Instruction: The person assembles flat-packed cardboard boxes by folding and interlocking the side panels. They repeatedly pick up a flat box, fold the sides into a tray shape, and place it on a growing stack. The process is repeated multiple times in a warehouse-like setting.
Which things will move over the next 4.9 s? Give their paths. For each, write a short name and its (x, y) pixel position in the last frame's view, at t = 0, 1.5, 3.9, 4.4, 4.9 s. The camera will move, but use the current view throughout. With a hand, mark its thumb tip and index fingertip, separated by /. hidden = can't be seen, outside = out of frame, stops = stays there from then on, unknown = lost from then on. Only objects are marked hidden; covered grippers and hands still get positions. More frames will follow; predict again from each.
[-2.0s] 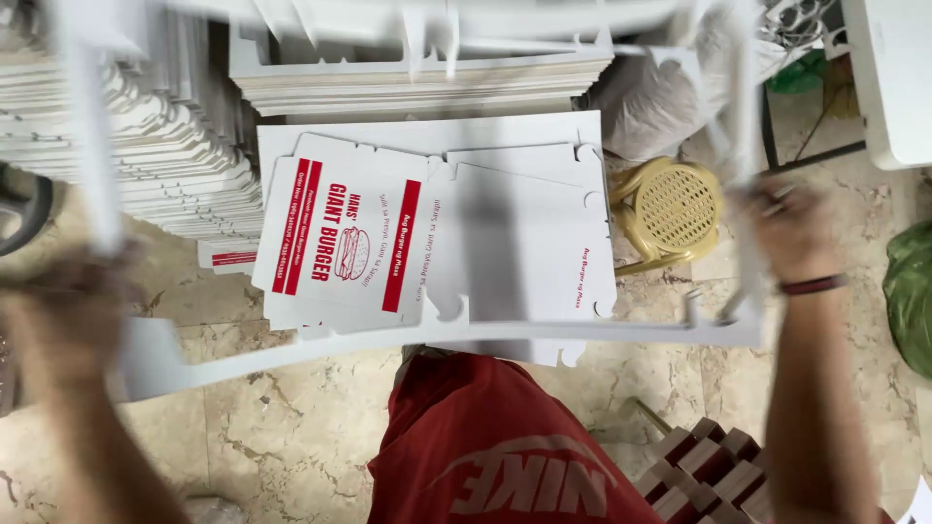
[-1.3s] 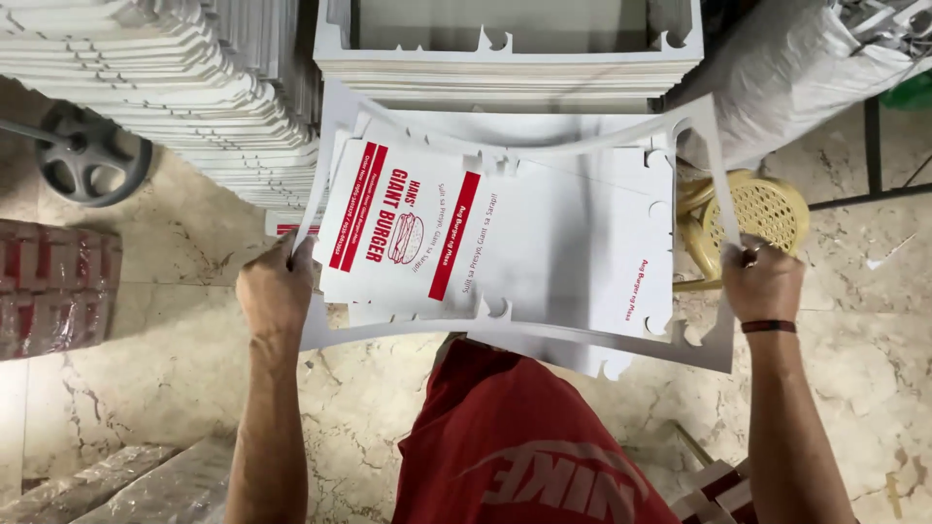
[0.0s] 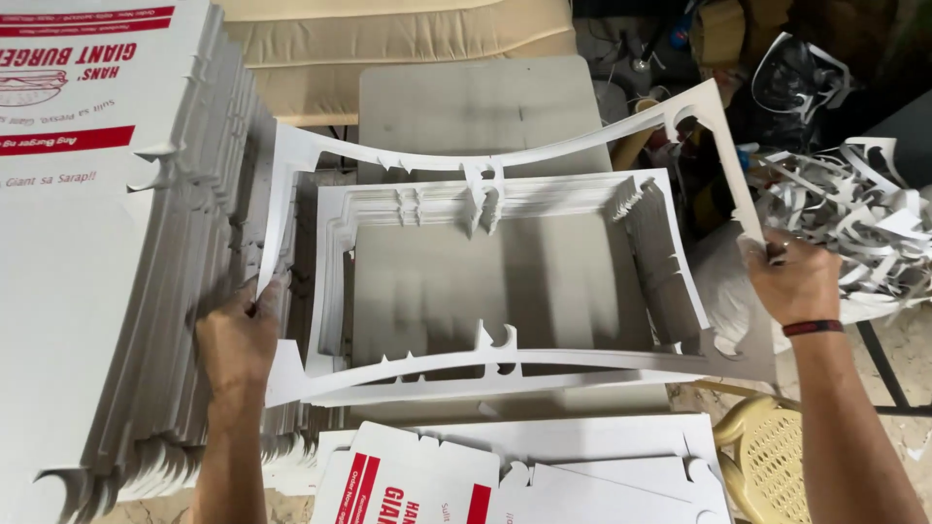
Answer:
white cardboard offcut frame: (502, 259) (492, 276) stops
bunch of die-cut burger box blanks: (517, 488) outside outside (389, 404) outside
left hand: (279, 291)/(255, 286) (371, 440)/(371, 383) outside unknown
right hand: (744, 246)/(758, 238) (641, 416)/(640, 365) outside outside (23, 473)/(44, 430)

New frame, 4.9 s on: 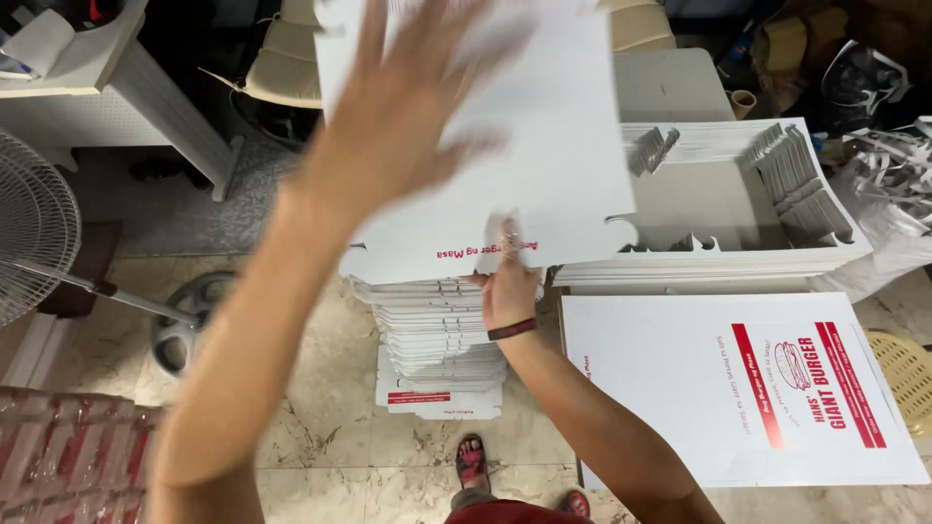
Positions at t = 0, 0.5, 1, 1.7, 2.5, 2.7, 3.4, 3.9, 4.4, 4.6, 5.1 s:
bunch of die-cut burger box blanks: (473, 109) (448, 123) (458, 171) hidden hidden hidden (713, 177) (713, 177) hidden hidden hidden
bunch of printed burger box sheets with borders: (735, 389) (735, 389) (735, 389) (723, 381) (720, 373) (722, 375) (747, 379) (793, 375) (760, 380) (755, 376) (755, 395)
left hand: (467, 185)/(478, 108) (323, 215)/(340, 198) (339, 235)/(350, 196) (580, 448)/(563, 438) (597, 447)/(568, 440) (599, 447)/(568, 434) (599, 445)/(594, 435) (754, 451)/(741, 444) (655, 454)/(656, 445) (581, 462)/(557, 449) (602, 483)/(581, 475)
right hand: (510, 245)/(509, 226) (463, 238)/(454, 240) (621, 425)/(605, 437) (926, 467)/outside (902, 448)/(907, 453) (901, 449)/(906, 454) (904, 455)/(901, 454) outside/(927, 487) (908, 442)/(890, 439) (916, 452)/(897, 447) (923, 490)/(895, 468)

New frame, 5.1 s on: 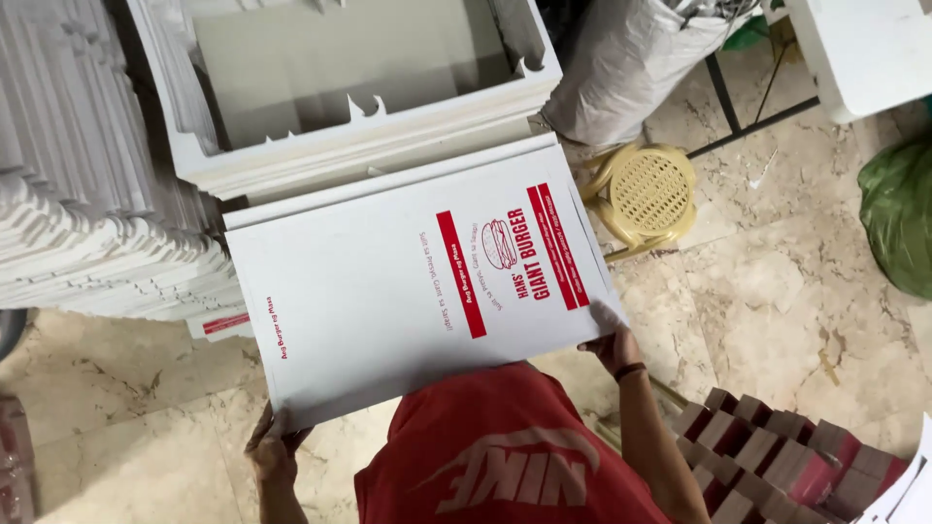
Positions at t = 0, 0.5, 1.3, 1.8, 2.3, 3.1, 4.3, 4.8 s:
bunch of printed burger box sheets with borders: (430, 284) (433, 284) (436, 269) (431, 281) (427, 279) (422, 285) (419, 283) (410, 278)
left hand: (282, 413)/(275, 406) (561, 296)/(517, 251) (548, 257)/(530, 212) (496, 185)/(482, 169) (531, 190)/(524, 142) (530, 166)/(515, 129) (483, 237)/(489, 194) (486, 256)/(494, 205)
right hand: (601, 323)/(589, 306) (602, 316)/(603, 326) (610, 304)/(603, 318) (585, 212)/(591, 242) (567, 202)/(582, 216) (544, 184)/(574, 197) (501, 178)/(524, 176) (473, 178)/(500, 190)

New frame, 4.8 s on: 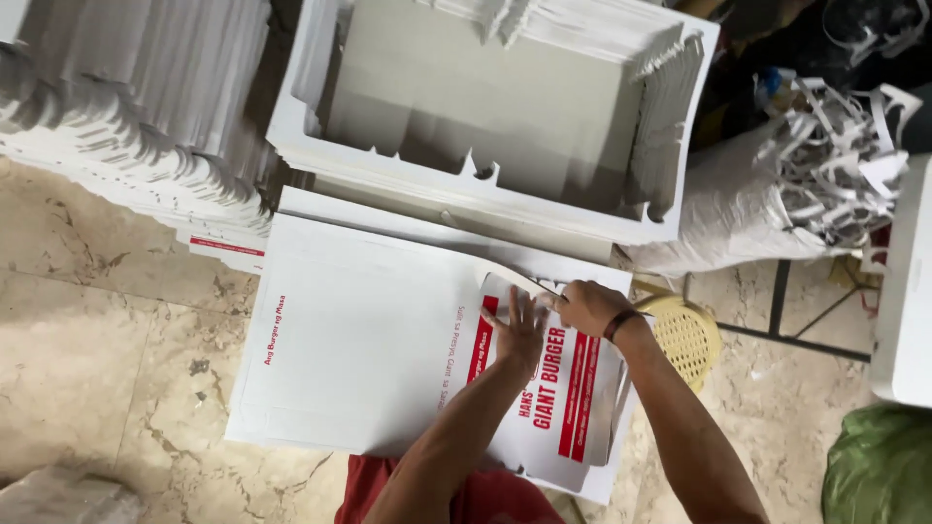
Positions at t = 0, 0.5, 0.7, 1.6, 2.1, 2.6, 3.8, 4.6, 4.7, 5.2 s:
bunch of printed burger box sheets with borders: (430, 354) (436, 356) (444, 345) (440, 349) (439, 346) (455, 350) (461, 355) (445, 356) (451, 350) (454, 365)
left hand: (511, 368)/(545, 321) (519, 360)/(550, 320) (502, 352)/(523, 324) (423, 368)/(462, 329) (453, 462)/(482, 455) (425, 439)/(480, 441) (448, 431)/(502, 420) (432, 432)/(477, 425) (428, 427)/(472, 421) (276, 443)/(339, 400)
right hand: (548, 306)/(565, 328) (576, 300)/(591, 294) (620, 340)/(647, 326) (468, 453)/(456, 451) (453, 447)/(443, 456) (447, 453)/(449, 453) (458, 444)/(439, 473) (450, 449)/(439, 464) (447, 452)/(443, 464) (320, 466)/(330, 456)

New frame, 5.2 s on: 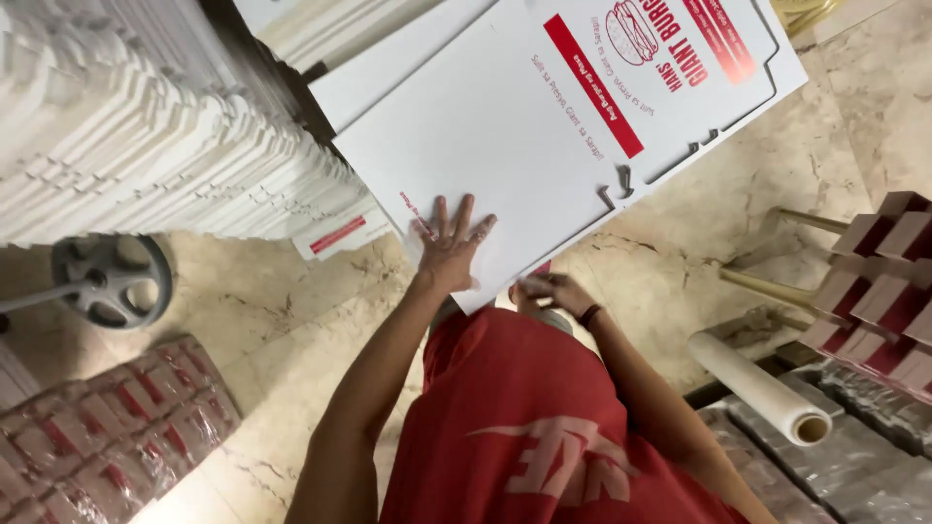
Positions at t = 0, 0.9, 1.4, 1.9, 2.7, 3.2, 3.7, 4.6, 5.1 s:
bunch of printed burger box sheets with borders: (561, 116) (543, 135) (559, 129) (565, 125) (651, 240) (669, 308) (612, 226) (532, 140) (524, 140)
left hand: (474, 284)/(492, 219) (461, 268)/(490, 221) (440, 255)/(474, 178) (454, 243)/(475, 180) (513, 307)/(498, 300) (538, 77)/(555, 56) (394, 246)/(386, 239) (409, 222)/(381, 228) (433, 252)/(391, 262)
right hand: (522, 283)/(524, 280) (473, 296)/(472, 310) (451, 278)/(446, 289) (458, 295)/(451, 310) (721, 409)/(724, 391) unknown

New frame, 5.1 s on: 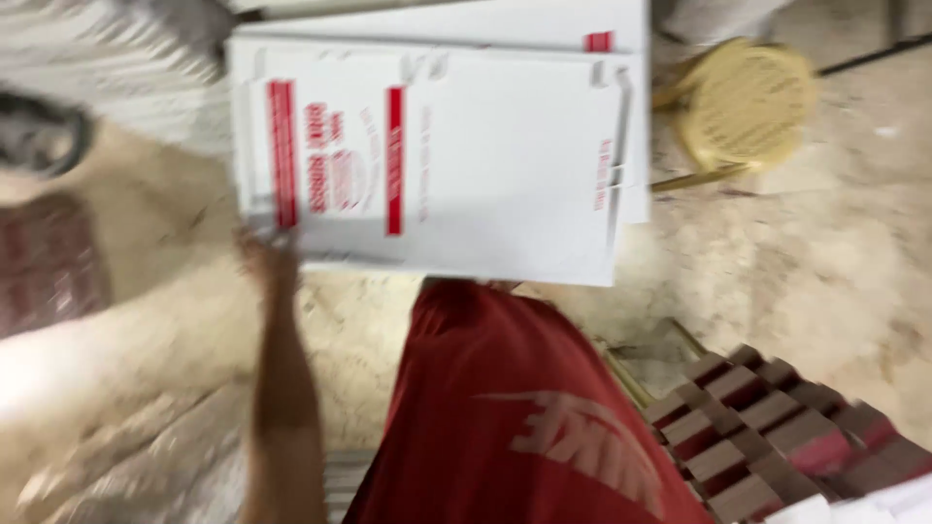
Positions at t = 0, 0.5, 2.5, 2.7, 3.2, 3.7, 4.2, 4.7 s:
bunch of printed burger box sheets with borders: (430, 160) (461, 151) (417, 152) (431, 148) (432, 150) (436, 152) (425, 165) (426, 163)
left hand: (296, 224)/(246, 216) (351, 284)/(312, 283) (540, 255)/(556, 221) (526, 258)/(538, 222) (534, 258)/(534, 222) (482, 239)/(488, 208) (409, 239)/(410, 190) (406, 241)/(412, 193)

